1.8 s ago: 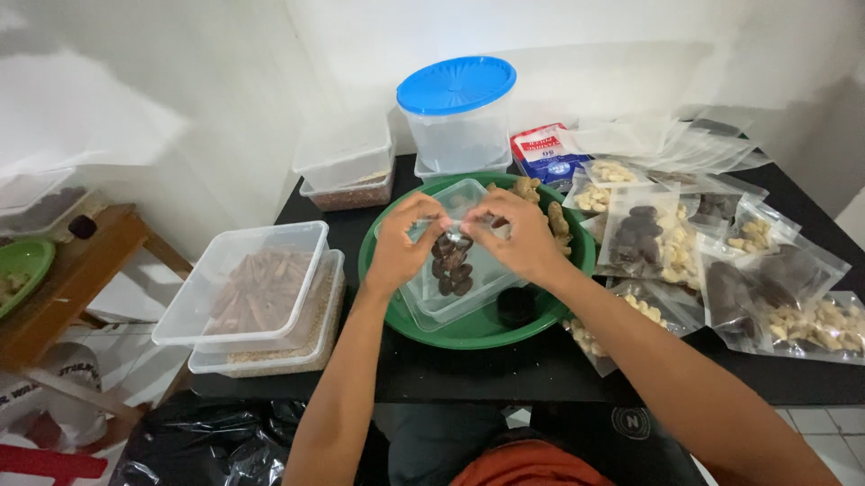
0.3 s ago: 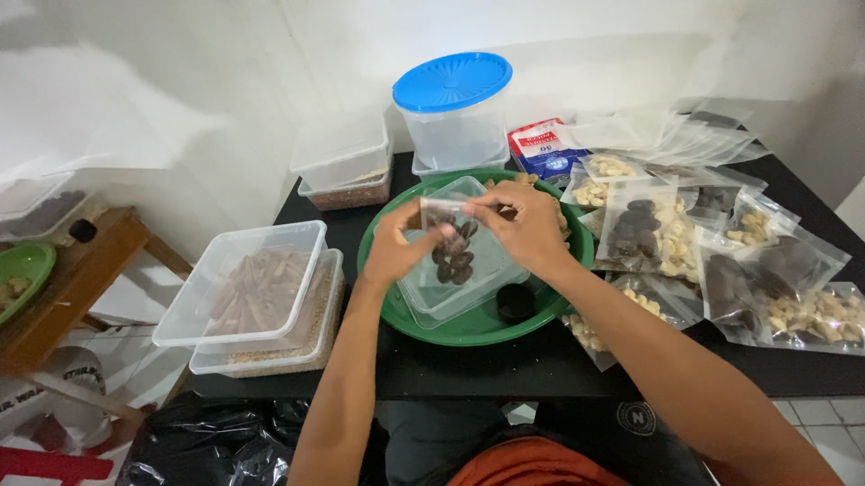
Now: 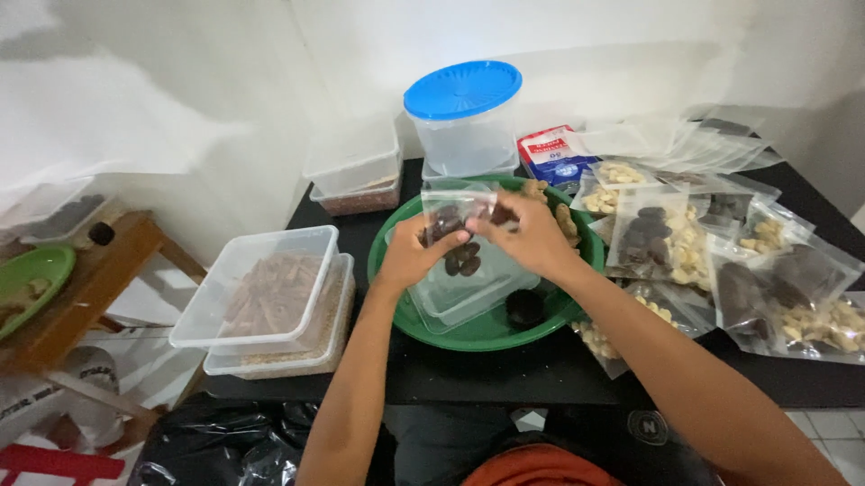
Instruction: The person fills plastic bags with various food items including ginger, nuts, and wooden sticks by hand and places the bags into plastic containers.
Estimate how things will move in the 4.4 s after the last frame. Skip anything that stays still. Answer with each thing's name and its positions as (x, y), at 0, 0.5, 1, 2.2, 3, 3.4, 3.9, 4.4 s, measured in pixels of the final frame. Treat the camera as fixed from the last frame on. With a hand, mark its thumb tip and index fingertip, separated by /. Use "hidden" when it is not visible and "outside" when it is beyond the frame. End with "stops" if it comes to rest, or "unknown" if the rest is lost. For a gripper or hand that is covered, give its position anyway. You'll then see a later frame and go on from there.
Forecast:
clear pouch of dark dates: (457, 235) (451, 233) (461, 237) (474, 251) (468, 259) (470, 261) stops
left hand: (465, 232)/(456, 241) (456, 229)/(445, 241) (470, 230)/(466, 220) (447, 212)/(449, 221) (451, 216)/(453, 224) (460, 223)/(458, 229) (458, 227)/(448, 238) (463, 229)/(459, 231)
right hand: (469, 221)/(477, 209) (486, 224)/(474, 223) (480, 215)/(471, 211) (486, 210)/(477, 212) (476, 224)/(476, 218) stops

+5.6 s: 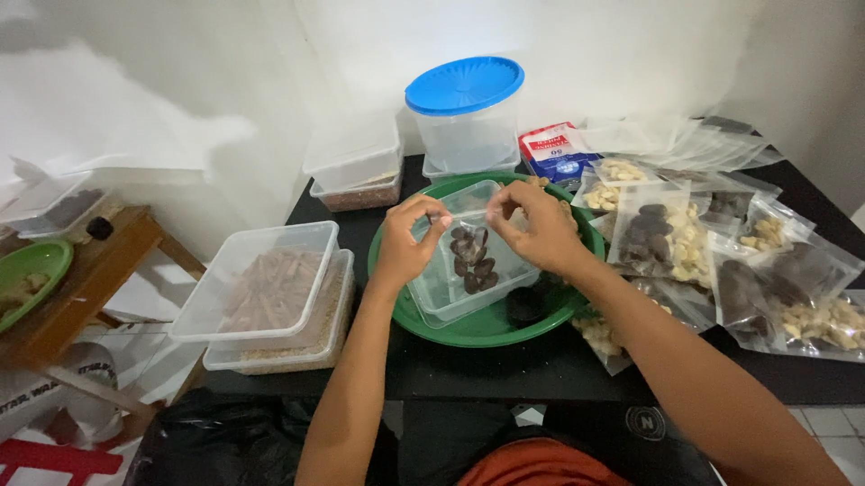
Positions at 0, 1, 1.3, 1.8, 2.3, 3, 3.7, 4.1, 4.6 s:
right hand: (489, 213)/(489, 211) (483, 218)/(480, 217) (479, 226)/(475, 224) (481, 220)/(481, 215) (487, 219)/(492, 217) (472, 224)/(470, 222) (484, 222)/(489, 217) (475, 224)/(480, 225) (471, 224)/(472, 224)

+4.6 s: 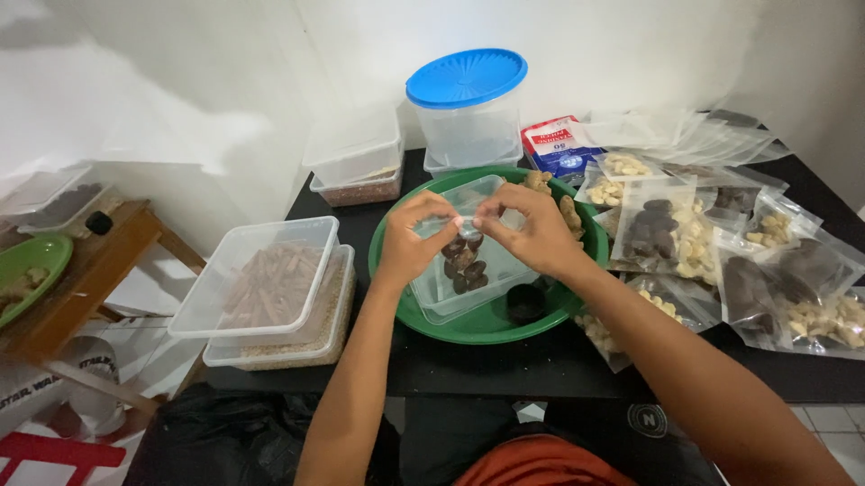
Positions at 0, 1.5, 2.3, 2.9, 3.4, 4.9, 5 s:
clear pouch of dark dates: (464, 258) (472, 249) (470, 252) (482, 215) (653, 212) (722, 257) (722, 257)
left hand: (464, 218)/(460, 220) (466, 213)/(468, 214) (467, 210)/(467, 222) (463, 171)/(459, 172) (652, 187)/(640, 105) (716, 251)/(722, 216) (720, 250)/(723, 215)
right hand: (474, 219)/(475, 218) (481, 208)/(477, 206) (477, 213)/(479, 214) (484, 215)/(481, 180) (662, 181)/(705, 122) (791, 259)/(807, 233) (793, 260)/(813, 230)

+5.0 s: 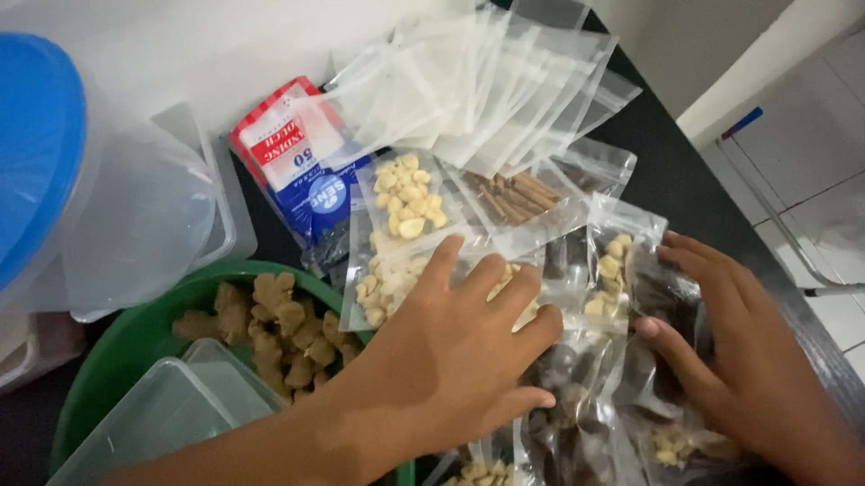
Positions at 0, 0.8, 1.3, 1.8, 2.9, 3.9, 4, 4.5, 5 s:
empty clear zip pouch: (358, 115) (358, 115) (358, 88) (322, 95) outside outside outside outside outside
empty clear square container: (142, 435) (142, 435) (142, 435) (142, 435) (170, 483) (177, 464) (179, 466) (189, 460) (217, 449)
left hand: (550, 405)/(545, 314) (424, 159)/(415, 134) (363, 177)/(332, 75) (342, 170)/(306, 59) outside outside outside outside outside
right hand: (642, 326)/(662, 252) (609, 221)/(606, 166) (414, 151)/(362, 60) (389, 151)/(324, 40) outside (265, 438)/(290, 396) (233, 453)/(290, 391) (248, 448)/(273, 471) outside

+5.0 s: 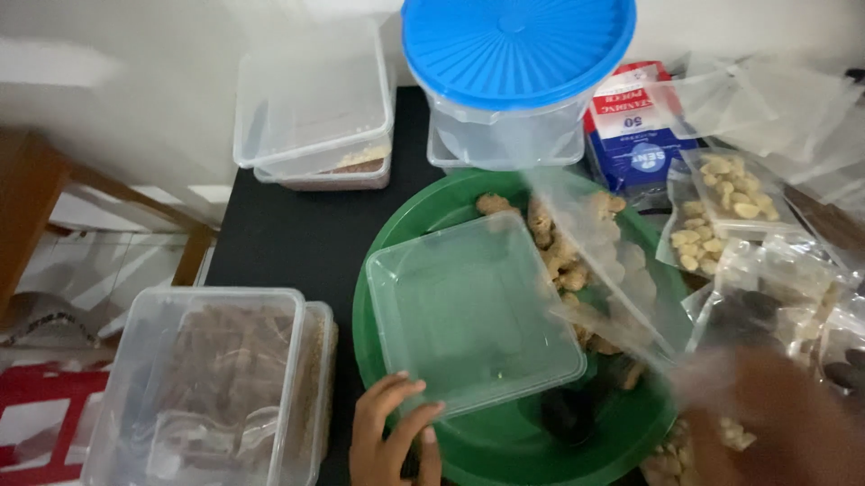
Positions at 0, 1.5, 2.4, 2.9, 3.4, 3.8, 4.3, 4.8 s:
empty clear zip pouch: (601, 331) (600, 335) (615, 314) stops
empty clear square container: (473, 316) (468, 323) (476, 321) (472, 328) (471, 331) (478, 336) (479, 335) (485, 339)
clear square plastic lid: (588, 250) (486, 343) (472, 311) (466, 314) (465, 319) (470, 323) (472, 320) (479, 326)
left hand: (428, 415)/(444, 407) (408, 435)/(383, 362) (417, 381)/(392, 341) (397, 380)/(380, 339) (403, 388)/(392, 367) (414, 394)/(396, 361) (412, 400)/(403, 382) (418, 410)/(405, 383)
right hand: (680, 391)/(686, 375) (603, 357)/(612, 367) (584, 336)/(580, 294) (564, 345)/(561, 309) (563, 351)/(572, 326) (561, 345)/(565, 308) stops

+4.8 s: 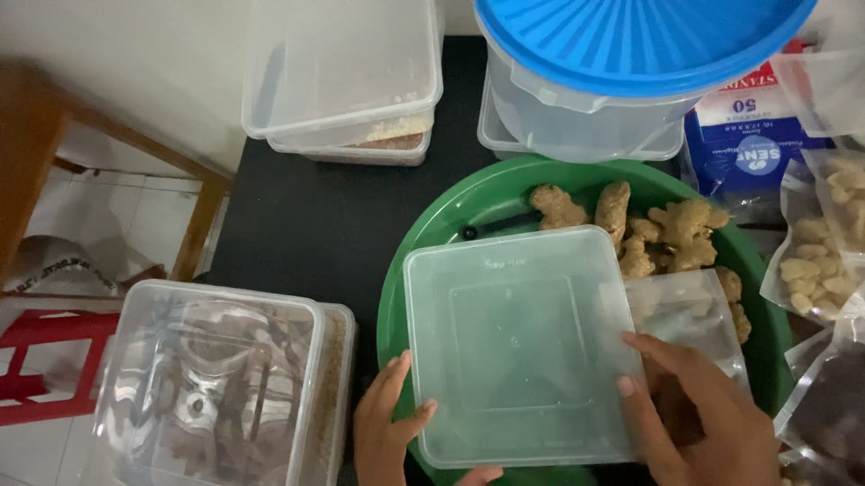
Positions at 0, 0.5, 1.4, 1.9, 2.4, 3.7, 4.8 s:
empty clear square container: (522, 350) (521, 348) (558, 392) (521, 376) (307, 222) (308, 26) (308, 26)
clear square plastic lid: (522, 346) (521, 344) (558, 384) (518, 364) (319, 197) outside outside
clear container of cinnamon sticks: (214, 387) (214, 387) (214, 387) (214, 387) (214, 387) (197, 430) (513, 389)
left hand: (440, 417)/(428, 389) (493, 457)/(441, 406) unknown
right hand: (622, 380)/(627, 337) (619, 379)/(620, 330) (717, 426)/(698, 393) (679, 437)/(655, 369) (537, 252)/(558, 293) outside/(324, 476) (662, 396)/(669, 355)

